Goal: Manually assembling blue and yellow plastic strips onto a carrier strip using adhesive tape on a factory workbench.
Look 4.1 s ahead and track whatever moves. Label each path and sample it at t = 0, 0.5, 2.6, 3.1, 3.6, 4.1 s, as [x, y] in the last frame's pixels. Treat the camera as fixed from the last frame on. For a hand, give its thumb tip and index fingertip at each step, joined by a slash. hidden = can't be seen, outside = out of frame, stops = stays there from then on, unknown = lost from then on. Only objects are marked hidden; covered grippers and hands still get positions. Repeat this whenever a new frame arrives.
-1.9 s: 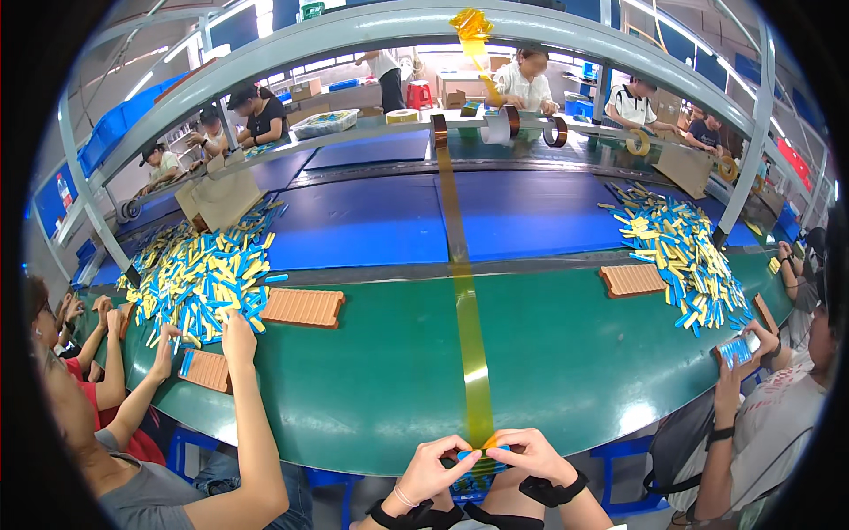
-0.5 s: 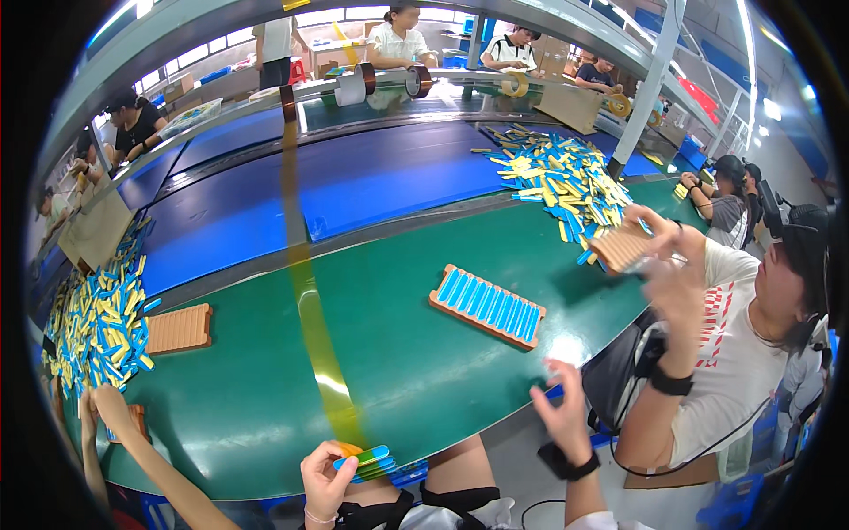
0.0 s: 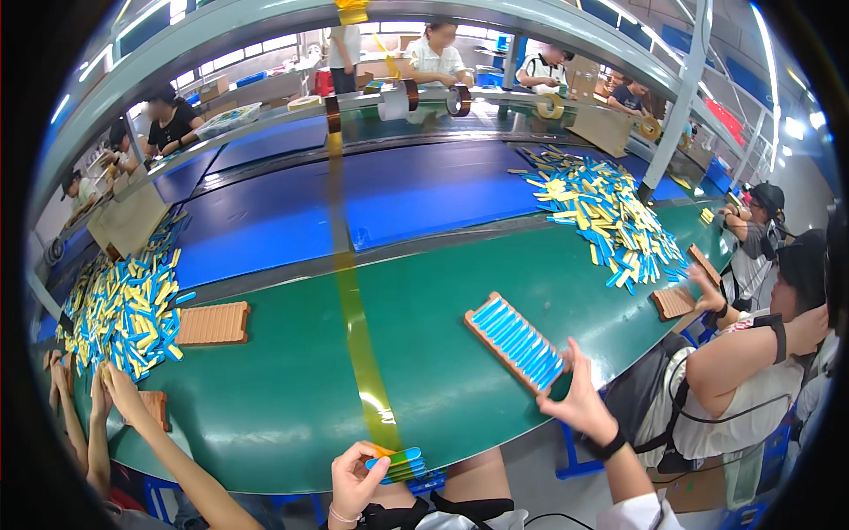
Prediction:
yellow tape with attached blue strips: [394, 464] [349, 478] [445, 475] [434, 451] [425, 436] [414, 412]
orange grooved tray: [516, 344] [383, 406] [416, 410] stops
left hand: [389, 459]/[384, 457] [336, 469]/[333, 468] [420, 484]/[417, 458] [415, 487]/[438, 465] [422, 489]/[436, 464] [360, 265]/[347, 273]
right hand: [543, 402]/[577, 339] [408, 477]/[448, 423] [461, 463]/[478, 453] [482, 441]/[494, 430] [448, 442]/[457, 425] [434, 452]/[444, 436]

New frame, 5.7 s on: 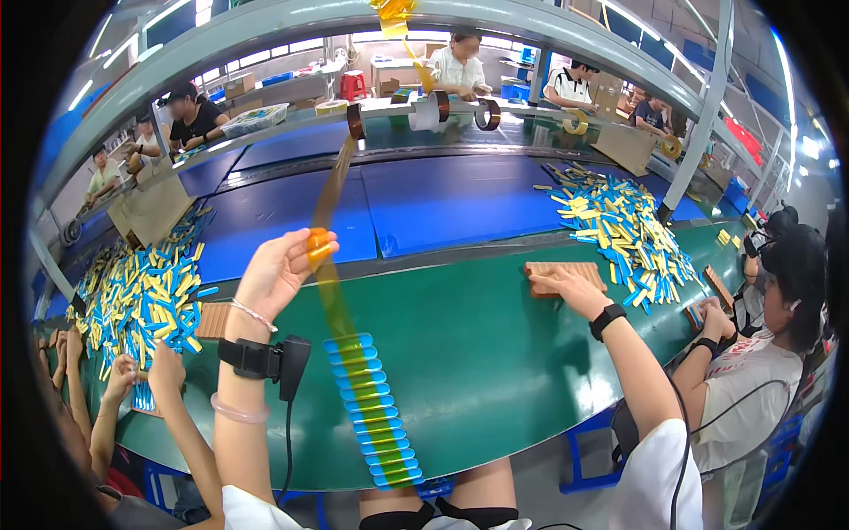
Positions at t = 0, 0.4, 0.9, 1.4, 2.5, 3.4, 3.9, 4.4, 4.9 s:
yellow tape with attached blue strips: [373, 411] [387, 414] [408, 417] [423, 446] [433, 466] stops
left hand: [300, 230]/[319, 231] [339, 241]/[357, 243] [375, 320]/[368, 328] [417, 421]/[416, 425] [426, 465]/[422, 465] stops
right hand: [553, 293]/[527, 281] [394, 348]/[394, 343] [411, 356]/[404, 368] [427, 418]/[423, 423] [440, 461]/[439, 458] stops

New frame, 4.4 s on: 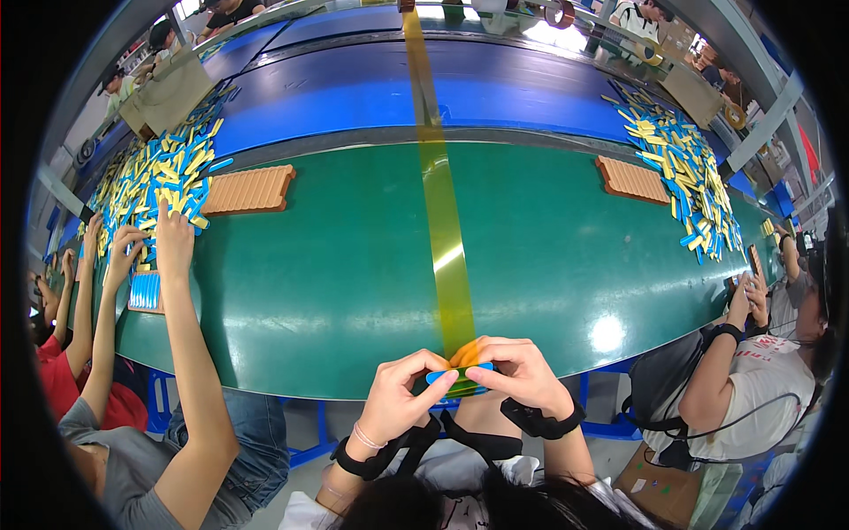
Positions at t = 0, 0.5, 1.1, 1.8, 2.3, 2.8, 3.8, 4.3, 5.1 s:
yellow tape with attached blue strips: [460, 380] [460, 381] [458, 382] [465, 378] [459, 380] [459, 379] [455, 377] [447, 378] [488, 374]
left hand: [452, 376]/[446, 376] [450, 375]/[446, 376] [413, 444]/[402, 440] [375, 436]/[365, 414] [468, 446]/[479, 440] [514, 420]/[520, 406] [520, 428]/[523, 388] [521, 439]/[529, 406] [315, 379]/[285, 351]
right hand: [471, 374]/[474, 374] [473, 373]/[470, 372] [471, 372]/[470, 370] [472, 370]/[466, 367] [470, 371]/[467, 368] [470, 369]/[466, 367] [466, 364]/[462, 364] [459, 368]/[458, 359] [492, 364]/[491, 370]

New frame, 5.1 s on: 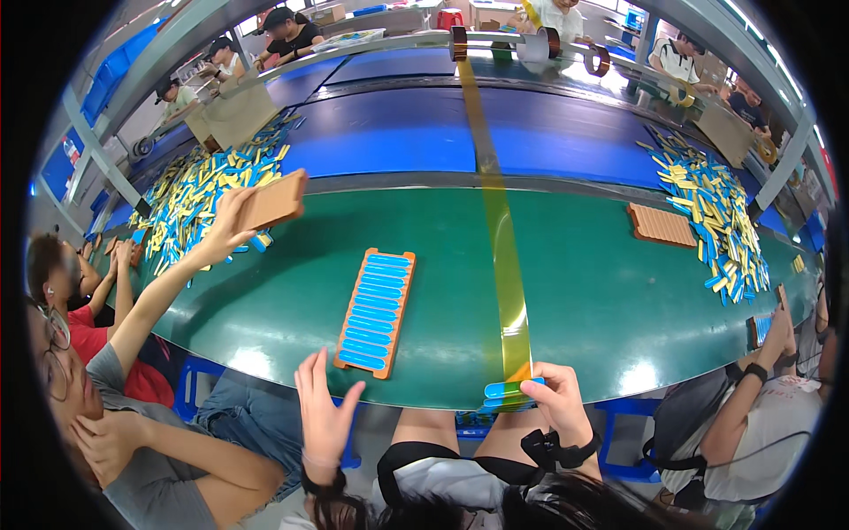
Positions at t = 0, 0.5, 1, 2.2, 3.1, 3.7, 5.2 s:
yellow tape with attached blue strips: [512, 394] [483, 441] [500, 432] [504, 421] [496, 354] [498, 354] [471, 346]
orange grooved tray: [375, 313] [412, 325] [490, 356] stops
left hand: [358, 385]/[336, 357] [401, 389]/[386, 356] [476, 436]/[460, 397] [471, 430]/[502, 418] [487, 193]/[490, 207] [493, 196]/[497, 208] [463, 291]/[474, 278]
right hand: [516, 385]/[515, 390] [492, 441]/[491, 437] [515, 425]/[526, 411] [533, 415]/[550, 411] [503, 398]/[517, 379] [502, 258]/[514, 245] [613, 336]/[651, 277]

